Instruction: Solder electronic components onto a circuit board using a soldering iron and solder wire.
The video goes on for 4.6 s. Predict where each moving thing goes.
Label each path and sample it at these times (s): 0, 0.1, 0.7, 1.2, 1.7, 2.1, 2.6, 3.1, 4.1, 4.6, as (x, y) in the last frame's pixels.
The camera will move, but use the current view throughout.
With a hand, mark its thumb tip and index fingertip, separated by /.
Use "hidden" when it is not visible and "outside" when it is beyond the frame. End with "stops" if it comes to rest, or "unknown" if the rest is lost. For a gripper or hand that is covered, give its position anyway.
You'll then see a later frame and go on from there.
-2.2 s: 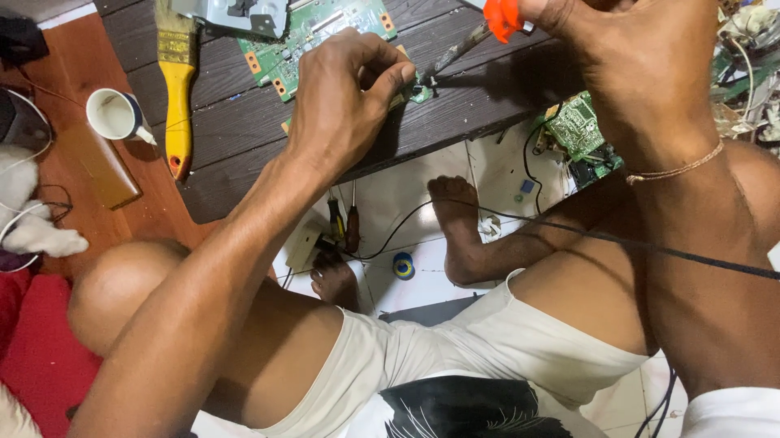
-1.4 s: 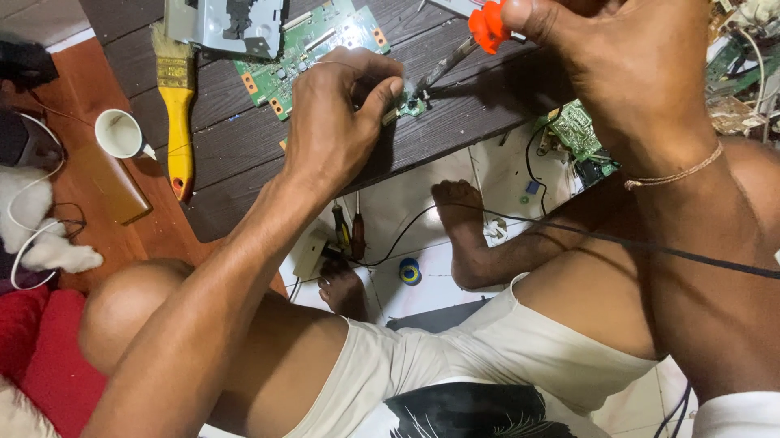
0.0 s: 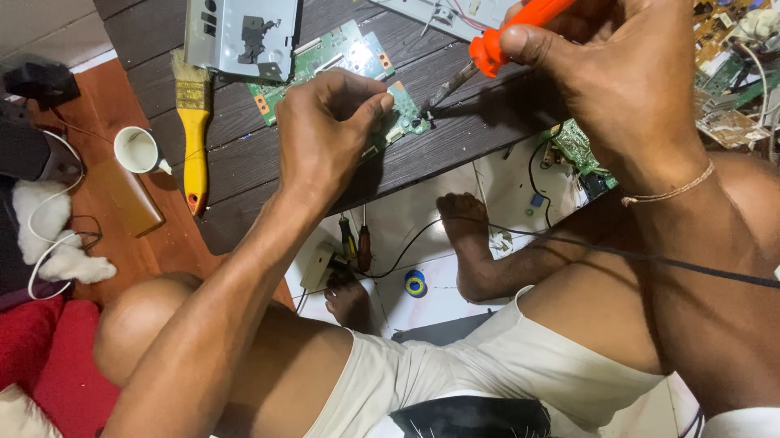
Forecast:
left hand: (393, 98)/(386, 96) (392, 97)/(385, 97) (392, 103)/(391, 103) (393, 102)/(392, 105) (393, 103)/(392, 105) (396, 105)/(394, 107) (399, 110)/(395, 111) (402, 112)/(397, 111) stops

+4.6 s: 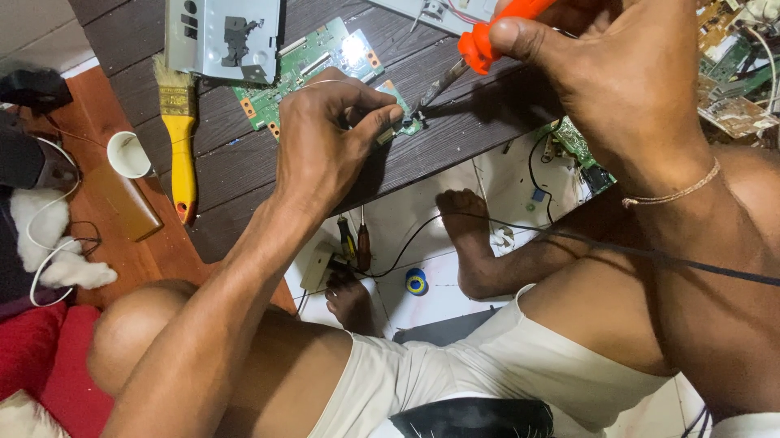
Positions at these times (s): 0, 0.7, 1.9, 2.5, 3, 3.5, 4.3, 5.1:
thin solder wire: (310, 85) (313, 83) (305, 78) (290, 66) (296, 76) (301, 84) (289, 111) (289, 102)
left hand: (399, 108)/(393, 108) (396, 98)/(394, 106) (380, 89)/(388, 94) (366, 74)/(379, 60) (378, 102)/(381, 86) (384, 102)/(380, 92) (387, 97)/(384, 97) (389, 109)/(391, 101)
right hand: (486, 26)/(522, 16) (495, 29)/(525, 12) (492, 20)/(537, 5) (498, 10)/outside (492, 9)/(538, 5) (495, 10)/(547, 20) (497, 16)/(535, 18) (497, 14)/(539, 18)

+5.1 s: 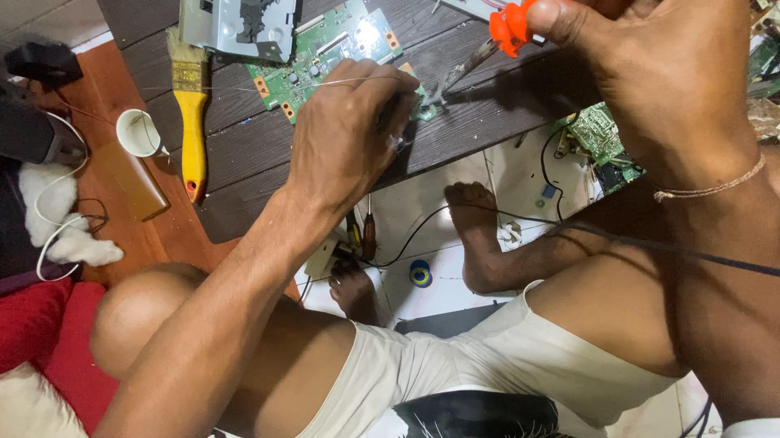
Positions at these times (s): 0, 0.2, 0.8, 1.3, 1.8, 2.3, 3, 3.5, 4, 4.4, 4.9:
orange-handled soldering iron: (509, 29) (510, 29) (506, 31) (513, 26) (507, 32) (504, 32) (507, 29) (509, 36) (510, 34) (512, 45) (514, 51)
thin solder wire: (305, 86) (307, 85) (315, 80) (323, 77) (329, 71) (332, 61) (337, 61) (334, 66) (331, 71) (332, 76) (335, 77)
left hand: (406, 98)/(408, 89) (410, 98)/(405, 94) (412, 99)/(412, 89) (418, 91)/(406, 96) (417, 90)/(409, 93) (409, 82)/(404, 85) (412, 87)/(406, 90) (410, 89)/(404, 94) (409, 93)/(404, 95) stops
right hand: (525, 2)/(568, 8) (525, 3)/(575, 4) (523, 6)/(569, 8) outside/(583, 5) (523, 5)/outside (521, 6)/(583, 9) outside/(582, 10) (530, 14)/(567, 0) (536, 14)/outside (550, 28)/(532, 5) (558, 39)/(538, 25)

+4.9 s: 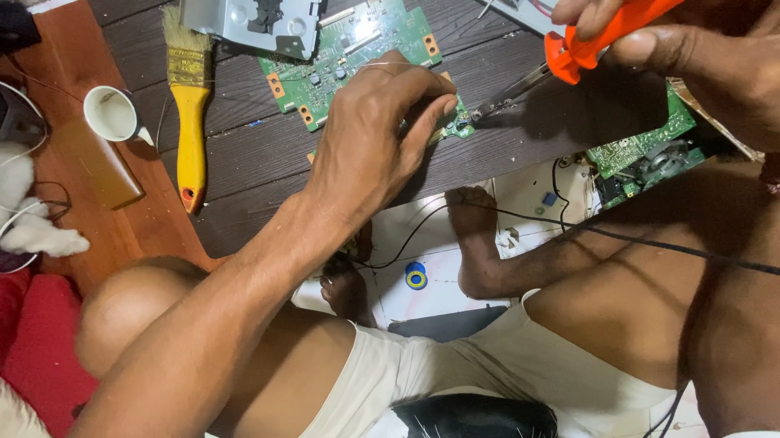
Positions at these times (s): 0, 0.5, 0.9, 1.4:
orange-handled soldering iron: (568, 54) (582, 46) (586, 43) (594, 69)
thin solder wire: (368, 66) (372, 62) (388, 62) (406, 70)
left hand: (452, 96)/(444, 96) (457, 95)/(447, 96) (463, 97)/(461, 100) (469, 106)/(477, 104)
right hand: (623, 46)/(599, 26) (638, 32)/(609, 10) (635, 27)/(607, 14) (637, 49)/(577, 62)

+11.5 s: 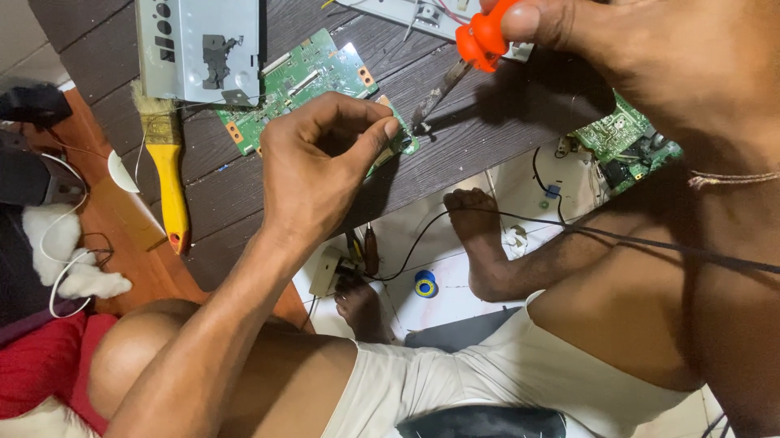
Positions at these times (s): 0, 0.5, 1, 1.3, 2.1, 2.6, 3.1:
orange-handled soldering iron: (480, 44) (473, 43) (473, 37) (472, 36) (482, 43) outside outside
thin solder wire: (141, 148) (138, 146) (134, 142) (119, 149) (139, 108) (271, 12) outside
left hand: (394, 122)/(388, 122) (392, 114)/(389, 116) (392, 108)/(392, 114) (380, 105)/(387, 112) (388, 89)/(391, 95) (366, 22)/(369, 19) outside
right hand: (529, 16)/(502, 38) (496, 9)/(474, 29) (495, 8)/(476, 10) (482, 4)/outside (501, 19)/outside outside outside

